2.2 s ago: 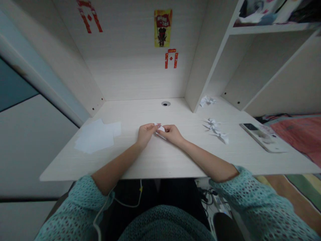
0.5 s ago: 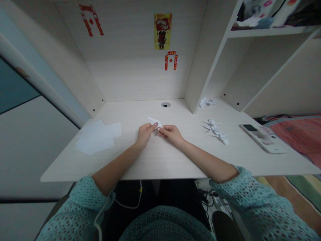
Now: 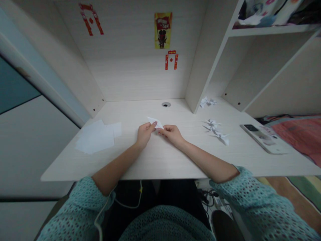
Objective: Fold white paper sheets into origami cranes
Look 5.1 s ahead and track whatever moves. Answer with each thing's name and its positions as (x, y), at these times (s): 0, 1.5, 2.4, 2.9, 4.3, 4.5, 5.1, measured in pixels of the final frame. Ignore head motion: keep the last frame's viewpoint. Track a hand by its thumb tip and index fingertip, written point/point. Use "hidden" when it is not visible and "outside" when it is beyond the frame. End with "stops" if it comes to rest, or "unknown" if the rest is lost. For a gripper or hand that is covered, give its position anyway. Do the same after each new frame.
left hand: (157, 122)/(158, 126) (158, 125)/(155, 117) (159, 127)/(159, 122) (160, 127)/(161, 124) (159, 124)/(159, 123) stops
right hand: (158, 129)/(159, 134) (162, 128)/(159, 124) (163, 127)/(161, 122) (164, 125)/(162, 125) (165, 124)/(163, 123) stops

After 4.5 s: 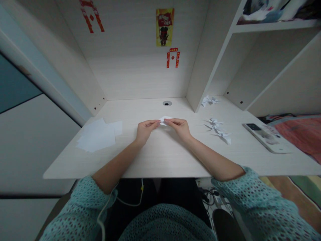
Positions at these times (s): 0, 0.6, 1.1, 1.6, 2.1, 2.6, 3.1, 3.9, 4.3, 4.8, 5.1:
left hand: (159, 122)/(160, 121) (158, 122)/(158, 120) (159, 122)/(159, 121) (159, 123)/(157, 118) (159, 122)/(158, 118) (159, 122)/(158, 118) (159, 121)/(158, 118) (164, 126)/(162, 121) (162, 124)/(163, 125) (163, 125)/(165, 126) (161, 123)/(163, 126)
right hand: (166, 122)/(164, 121) (167, 122)/(166, 120) (167, 121)/(165, 120) (166, 122)/(165, 121) (167, 122)/(165, 120) (167, 121)/(165, 120) (167, 120)/(166, 119) (166, 122)/(167, 120) (165, 123)/(165, 122) (168, 122)/(170, 121) (168, 121)/(172, 121)

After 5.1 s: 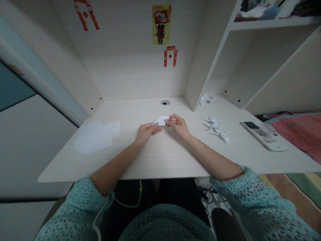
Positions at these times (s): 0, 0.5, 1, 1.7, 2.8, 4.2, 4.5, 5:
left hand: (159, 123)/(161, 126) (160, 124)/(161, 126) (161, 125)/(160, 126) (162, 128)/(162, 124) (159, 125)/(151, 112) (158, 123)/(157, 122) (157, 122)/(156, 120) (155, 121)/(154, 120)
right hand: (166, 121)/(170, 121) (163, 124)/(172, 122) (163, 124)/(171, 123) (169, 118)/(172, 113) (163, 124)/(161, 121) (164, 122)/(163, 122) stops

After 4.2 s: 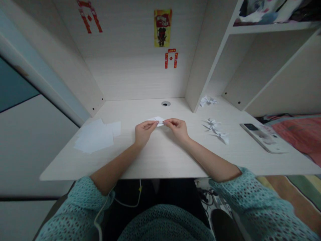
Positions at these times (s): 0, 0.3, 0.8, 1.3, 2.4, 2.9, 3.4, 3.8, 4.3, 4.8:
left hand: (158, 124)/(157, 122) (157, 123)/(156, 121) (155, 122)/(155, 120) (156, 122)/(155, 120) (156, 122)/(154, 121) (156, 121)/(148, 122) (158, 124)/(149, 124) (157, 122)/(147, 122) (154, 121)/(144, 121) (158, 124)/(148, 116)
right hand: (164, 122)/(164, 123) (164, 123)/(163, 122) (164, 123)/(164, 121) (163, 124)/(163, 120) (164, 123)/(163, 120) (164, 123)/(164, 119) (161, 126)/(162, 120) (162, 126)/(162, 120) (164, 127)/(159, 117) (162, 126)/(162, 122)

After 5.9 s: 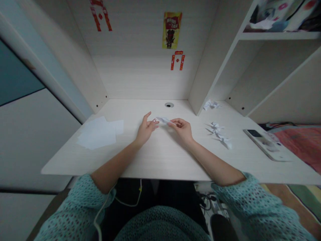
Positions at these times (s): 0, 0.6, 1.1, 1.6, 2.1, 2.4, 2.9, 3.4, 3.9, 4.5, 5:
left hand: (156, 121)/(152, 113) (162, 126)/(163, 118) (161, 126)/(162, 122) (162, 124)/(162, 123) (162, 125)/(162, 124) (162, 125)/(162, 124) (162, 124)/(162, 122) (162, 125)/(159, 122) (162, 125)/(153, 114) (162, 124)/(155, 117) (161, 123)/(157, 117)

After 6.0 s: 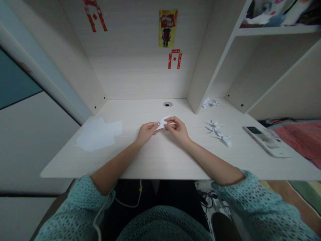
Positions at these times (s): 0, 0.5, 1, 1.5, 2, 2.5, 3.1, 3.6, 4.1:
left hand: (161, 124)/(162, 126) (160, 124)/(160, 127) (161, 126)/(162, 124) (162, 126)/(161, 124) (160, 125)/(158, 124) (161, 125)/(159, 118) (160, 125)/(160, 124) stops

